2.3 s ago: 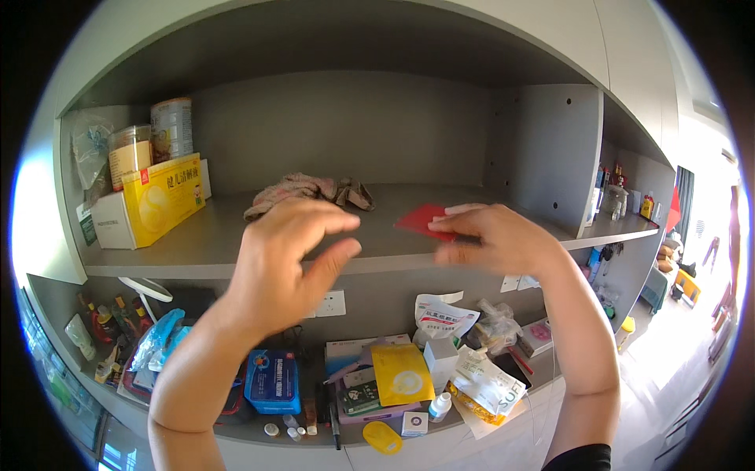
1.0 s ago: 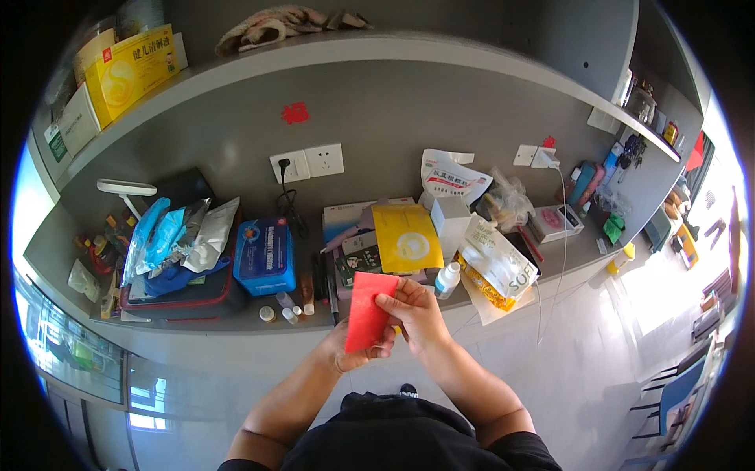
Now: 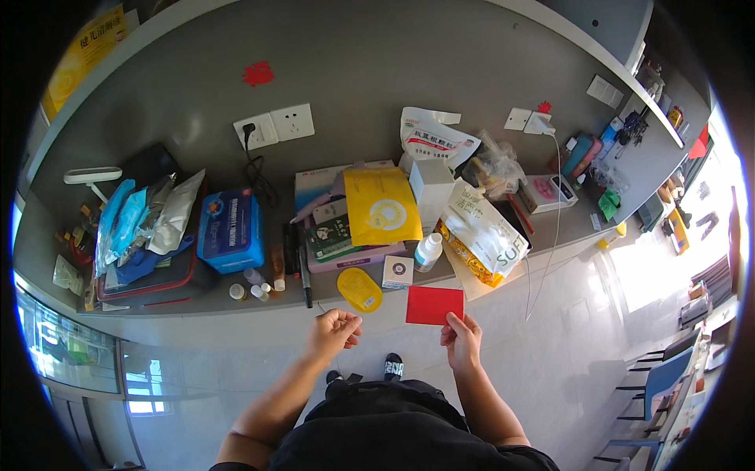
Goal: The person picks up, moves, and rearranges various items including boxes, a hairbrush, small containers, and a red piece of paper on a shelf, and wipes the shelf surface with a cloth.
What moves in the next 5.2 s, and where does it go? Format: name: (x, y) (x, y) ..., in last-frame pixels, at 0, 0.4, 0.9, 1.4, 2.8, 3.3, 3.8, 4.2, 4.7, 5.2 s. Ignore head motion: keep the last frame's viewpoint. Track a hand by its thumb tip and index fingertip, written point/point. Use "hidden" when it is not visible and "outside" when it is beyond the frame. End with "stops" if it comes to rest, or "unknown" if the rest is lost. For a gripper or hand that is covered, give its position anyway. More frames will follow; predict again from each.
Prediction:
red paper envelope: (434, 306) (358, 294) (346, 284) stops
thin small stick: (322, 310) (322, 312) (322, 326) hidden hidden hidden hidden hidden hidden hidden
left hand: (357, 318)/(355, 321) (308, 300)/(320, 310) (305, 277)/(319, 276) outside outside outside outside outside outside outside
right hand: (451, 313)/(450, 319) (374, 304)/(373, 307) (364, 298)/(363, 282) outside outside (523, 6)/(519, 18) outside (470, 7)/(464, 4) (564, 36)/(543, 22) outside

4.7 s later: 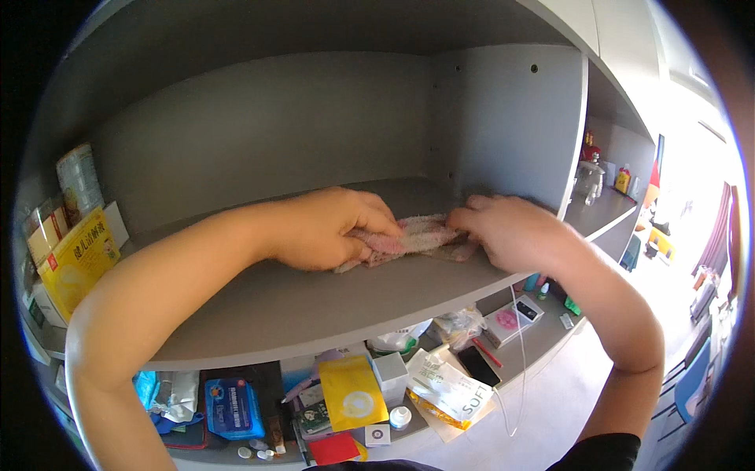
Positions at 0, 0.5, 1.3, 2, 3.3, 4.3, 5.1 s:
pink and beige cleaning cloth: (407, 240) (314, 181) (286, 233) (227, 203) (161, 240) (435, 263) (385, 296)
left hand: (360, 252)/(395, 240) (260, 178)/(286, 169) (234, 237)/(263, 237) (176, 203)/(194, 196) (125, 260)/(139, 250) (410, 289)/(395, 287) (334, 332)/(349, 313)
right hand: (479, 242)/(459, 229) (376, 155)/(352, 155) (338, 230)/(318, 234) (260, 174)/(245, 174) (159, 260)/(164, 239) (453, 255)/(457, 250) (421, 330)/(414, 312)

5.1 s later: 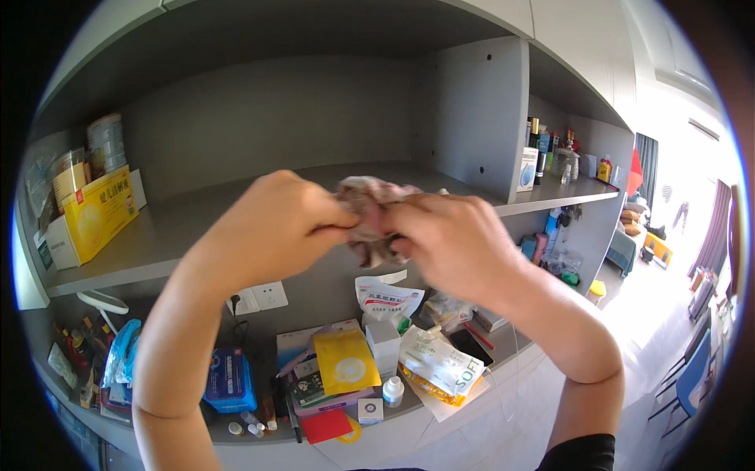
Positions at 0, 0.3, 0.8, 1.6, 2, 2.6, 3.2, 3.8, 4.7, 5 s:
pink and beige cleaning cloth: (374, 218) (241, 247) (295, 176) (405, 184) (352, 181) (333, 171) (317, 113) (254, 84) (242, 90) (328, 146)
left hand: (332, 237)/(345, 225) (204, 269)/(212, 250) (255, 115)/(294, 155) (327, 215)/(331, 196) (307, 211)/(300, 194) (288, 204)/(275, 193) (230, 176)/(224, 153) (214, 167)/(220, 128) (183, 158)/(200, 129) (233, 161)/(253, 134)
right hand: (403, 242)/(397, 226) (284, 262)/(260, 254) (263, 148)/(276, 123) (410, 195)/(391, 179) (357, 183)/(339, 165) (336, 176)/(317, 159) (323, 108)/(309, 90) (265, 95)/(250, 89) (263, 99)/(247, 95) (349, 149)/(326, 148)

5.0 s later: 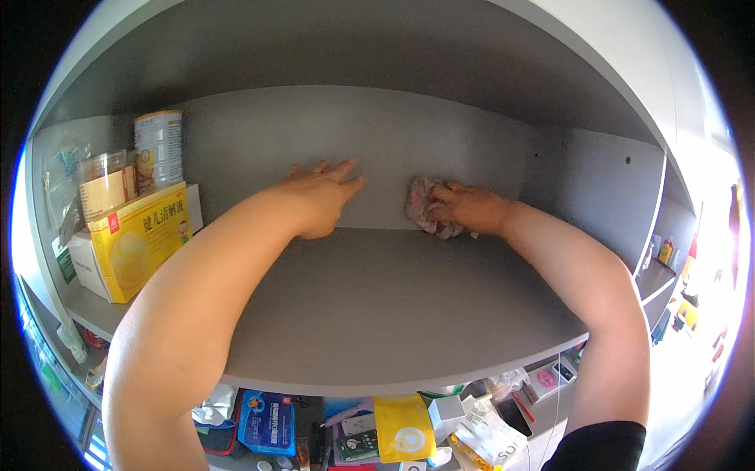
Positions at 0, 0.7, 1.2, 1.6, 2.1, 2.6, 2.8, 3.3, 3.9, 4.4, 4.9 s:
pink and beige cleaning cloth: (432, 207) (481, 139) (540, 189) (564, 217) (575, 268) (555, 202) (534, 185) (520, 249) (483, 256) (500, 253) (548, 277)
left hand: (327, 210)/(353, 179) (375, 228)/(389, 185) (533, 260)/(528, 206) (550, 282)/(532, 227) (548, 319)/(521, 286) (497, 328)/(472, 274) (493, 328)/(462, 273) (460, 312)/(442, 264) (402, 227)/(399, 220) (425, 232)/(424, 224) (422, 277)/(419, 247)
right hand: (455, 215)/(430, 209) (499, 158)/(481, 144) (554, 203)/(549, 190) (583, 238)/(577, 227) (603, 274)/(591, 267) (567, 226)/(558, 211) (545, 213)/(540, 198) (515, 257)/(505, 249) (500, 260)/(464, 249) (507, 239)/(499, 207) (564, 255)/(553, 246)

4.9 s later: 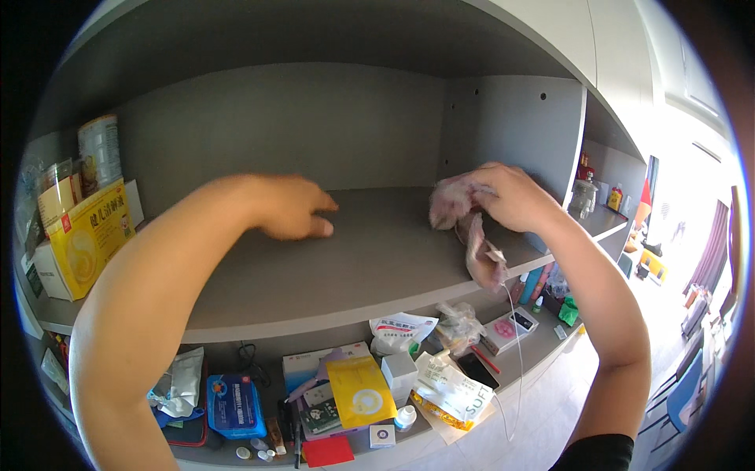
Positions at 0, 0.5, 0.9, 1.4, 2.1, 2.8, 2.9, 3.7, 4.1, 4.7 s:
pink and beige cleaning cloth: (462, 217) (376, 236) (460, 234) (434, 205) (354, 219) (327, 200) (331, 174) (459, 231) (275, 226) (184, 281)
left hand: (327, 229)/(325, 203) (337, 240)/(329, 227) (350, 251)/(344, 228) (304, 266)/(289, 242) (290, 263)/(282, 197) (293, 264)/(285, 195) unknown
right hand: (475, 193)/(463, 186) (400, 242)/(389, 230) (478, 246)/(465, 226) (442, 225)/(436, 214) (372, 213)/(358, 211) (325, 193)/(312, 194) (342, 174)/(335, 170) (474, 246)/(461, 236) (311, 199)/(305, 200) (208, 304)/(190, 278)

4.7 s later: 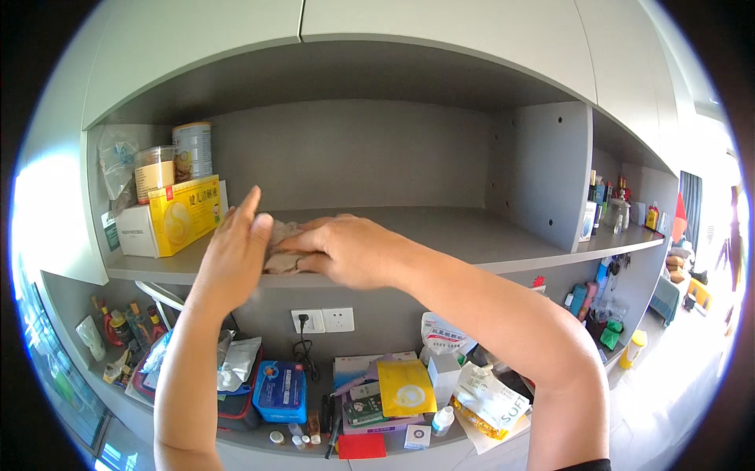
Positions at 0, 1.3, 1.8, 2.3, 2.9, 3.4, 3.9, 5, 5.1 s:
pink and beige cleaning cloth: (285, 247) (333, 223) (349, 216) (219, 247) (506, 247) (377, 266) (517, 238) (231, 261) (240, 262)
left hand: (267, 217)/(251, 192) (187, 196)/(200, 187) (152, 207)/(191, 186) (151, 206)/(179, 185) (229, 225)/(237, 201) (279, 213)/(288, 208) (293, 217)/(296, 212) (149, 210)/(190, 191) (158, 212)/(196, 197)
right hand: (304, 265)/(288, 248) (339, 228)/(333, 222) (339, 209)/(335, 207) (228, 247)/(208, 247) (513, 218)/(494, 216) (375, 302)/(400, 275) (514, 239)/(522, 222) (232, 299)/(220, 276) (242, 301)/(231, 281)

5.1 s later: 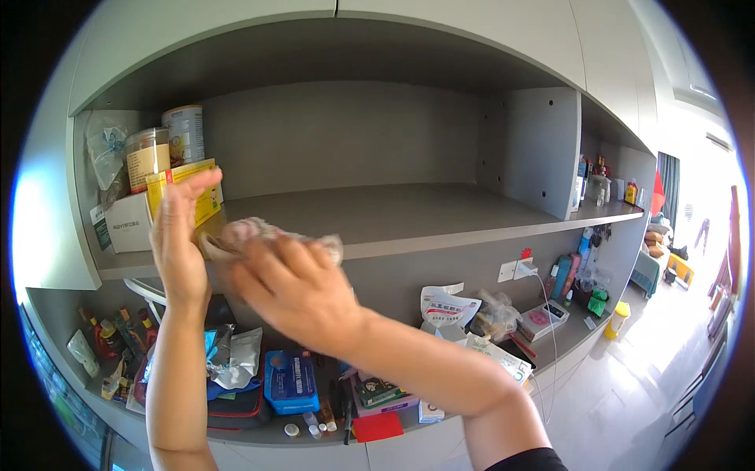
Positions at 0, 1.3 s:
pink and beige cleaning cloth: (262, 241) (343, 356)
left hand: (170, 192)/(210, 176) (265, 346)/(261, 309)
right hand: (265, 284)/(254, 262) (360, 337)/(335, 332)

